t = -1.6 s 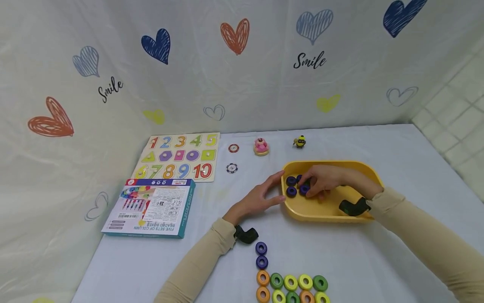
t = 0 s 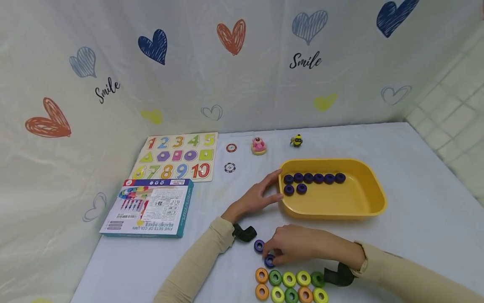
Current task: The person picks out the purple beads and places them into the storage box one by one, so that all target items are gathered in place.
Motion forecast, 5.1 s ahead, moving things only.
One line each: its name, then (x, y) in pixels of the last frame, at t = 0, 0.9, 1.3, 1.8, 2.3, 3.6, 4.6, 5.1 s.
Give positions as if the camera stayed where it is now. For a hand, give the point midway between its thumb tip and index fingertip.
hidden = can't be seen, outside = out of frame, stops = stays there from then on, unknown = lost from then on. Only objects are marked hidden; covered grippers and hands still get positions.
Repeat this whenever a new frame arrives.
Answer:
purple ring bead: (270, 261) (296, 253) (309, 208) (316, 183) (312, 188) stops
purple ring bead: (259, 246) (259, 246) (259, 246) (259, 246) (259, 246) (260, 246) (304, 250) (323, 202)
right hand: (275, 264) (301, 259) (315, 211) (322, 186) (318, 190) (265, 251) (310, 255) (328, 206)

